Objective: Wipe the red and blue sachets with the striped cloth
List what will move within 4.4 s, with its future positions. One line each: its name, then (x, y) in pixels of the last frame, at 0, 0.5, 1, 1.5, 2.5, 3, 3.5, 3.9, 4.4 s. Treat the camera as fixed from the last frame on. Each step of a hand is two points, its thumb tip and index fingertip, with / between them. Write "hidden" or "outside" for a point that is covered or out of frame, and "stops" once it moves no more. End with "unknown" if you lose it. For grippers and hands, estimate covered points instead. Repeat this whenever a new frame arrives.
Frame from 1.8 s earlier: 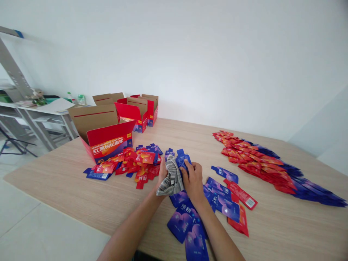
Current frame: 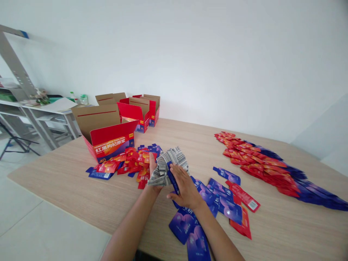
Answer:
striped grey cloth: (165, 166) (169, 169) (170, 170) (172, 171) (179, 185) (175, 180) (176, 188) stops
blue sachet: (172, 178) (172, 177) (171, 178) (175, 171) (189, 168) (181, 166) (185, 162) (183, 170) (181, 170)
right hand: (167, 195)/(170, 168) (170, 186)/(170, 169) (170, 186)/(169, 169) (173, 181)/(175, 163) (186, 171)/(187, 158) (177, 177)/(175, 162) (184, 169)/(183, 159) (186, 166)/(184, 163) (185, 166)/(185, 160)

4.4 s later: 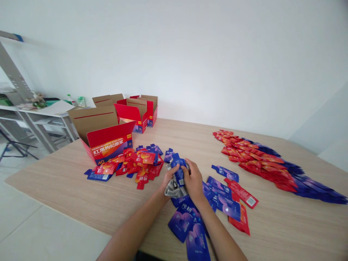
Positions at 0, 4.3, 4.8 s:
striped grey cloth: (173, 186) (172, 169) (173, 171)
blue sachet: (227, 173) (212, 170) (202, 155)
red sachet: (144, 175) (135, 182) (129, 191)
left hand: (179, 164)/(182, 165) (164, 158)/(174, 156) (162, 157)/(176, 157)
right hand: (183, 166)/(183, 160) (216, 163)/(218, 166) (209, 161)/(210, 160)

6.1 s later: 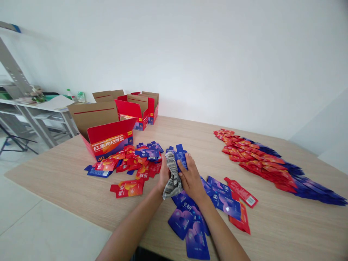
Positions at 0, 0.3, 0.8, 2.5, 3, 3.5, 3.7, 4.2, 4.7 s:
striped grey cloth: (172, 178) (169, 175) (171, 178) (164, 164) (170, 164) (175, 179) (174, 179) (170, 173) (164, 166)
blue sachet: (181, 159) (177, 159) (182, 161) (170, 167) (168, 166) (186, 162) (186, 161) (182, 159) (177, 161)
left hand: (165, 154)/(182, 153) (163, 151)/(178, 151) (168, 153)/(183, 153) (150, 148)/(173, 148) (152, 152)/(168, 148) (166, 156)/(184, 155) (165, 155)/(181, 154) (157, 154)/(178, 152) (152, 149)/(173, 149)
right hand: (180, 173)/(177, 161) (176, 176)/(175, 162) (178, 176)/(176, 162) (170, 183)/(166, 168) (168, 188)/(168, 168) (188, 167)/(189, 156) (187, 165)/(191, 155) (181, 170)/(180, 158) (178, 174)/(175, 163)

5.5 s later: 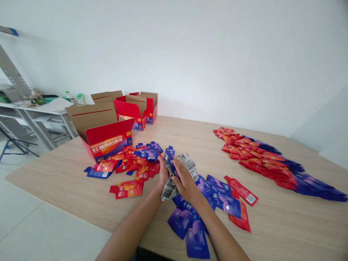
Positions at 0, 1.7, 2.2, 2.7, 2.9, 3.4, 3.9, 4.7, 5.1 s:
striped grey cloth: (174, 178) (165, 164) (164, 160) (174, 168) (175, 170) (178, 181) (174, 179) (172, 177) (174, 180)
blue sachet: (170, 167) hidden hidden (152, 152) stops
blue sachet: (202, 184) (202, 184) (198, 176) (207, 167) (196, 166) (189, 165) (182, 161) (184, 161) (176, 163)
left hand: (160, 155)/(176, 151) (153, 148)/(164, 144) (153, 147)/(162, 144) (166, 154)/(175, 153) (171, 156)/(179, 156) (184, 164)/(191, 163) (176, 157)/(182, 157) (164, 153)/(180, 155) (165, 155)/(181, 153)
right hand: (172, 177)/(174, 160) (201, 168)/(204, 167) (194, 178)/(197, 172) (206, 158)/(208, 155) (197, 158)/(200, 153) (190, 162)/(193, 155) (186, 165)/(184, 157) (184, 172)/(181, 161) (182, 175)/(184, 158)

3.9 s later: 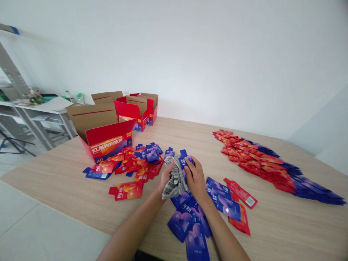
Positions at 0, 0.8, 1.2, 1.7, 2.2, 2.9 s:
striped grey cloth: (175, 181) (172, 178) (174, 181) (163, 164) (169, 174) (163, 167)
blue sachet: (185, 163) (185, 163) (181, 165) (175, 169) (185, 160) (177, 166)
left hand: (176, 158)/(183, 159) (165, 154)/(180, 157) (165, 157)/(182, 154) (146, 152)/(160, 144) (160, 152)/(175, 151) (147, 152)/(169, 146)
right hand: (186, 167)/(184, 159) (184, 174)/(182, 162) (182, 177)/(185, 160) (177, 174)/(173, 163) (181, 170)/(183, 160) (172, 180)/(174, 164)

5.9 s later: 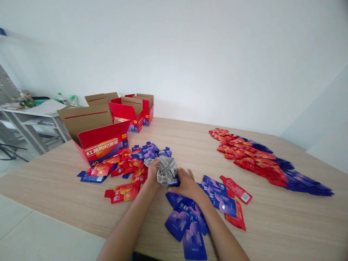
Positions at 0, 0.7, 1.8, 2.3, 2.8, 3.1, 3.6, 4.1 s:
striped grey cloth: hidden (162, 166) (169, 174) (171, 181) (167, 179) (160, 172) (162, 172) (166, 176)
blue sachet: (175, 181) (188, 169) (184, 160) (179, 159) (175, 159) (172, 160) (175, 164) (177, 171)
right hand: (170, 187)/(173, 170) (199, 161)/(195, 167) (191, 160)/(190, 157) (179, 167)/(179, 160) (176, 171)/(173, 159) (174, 173)/(170, 162) (172, 178)/(168, 167) (167, 188)/(173, 161)

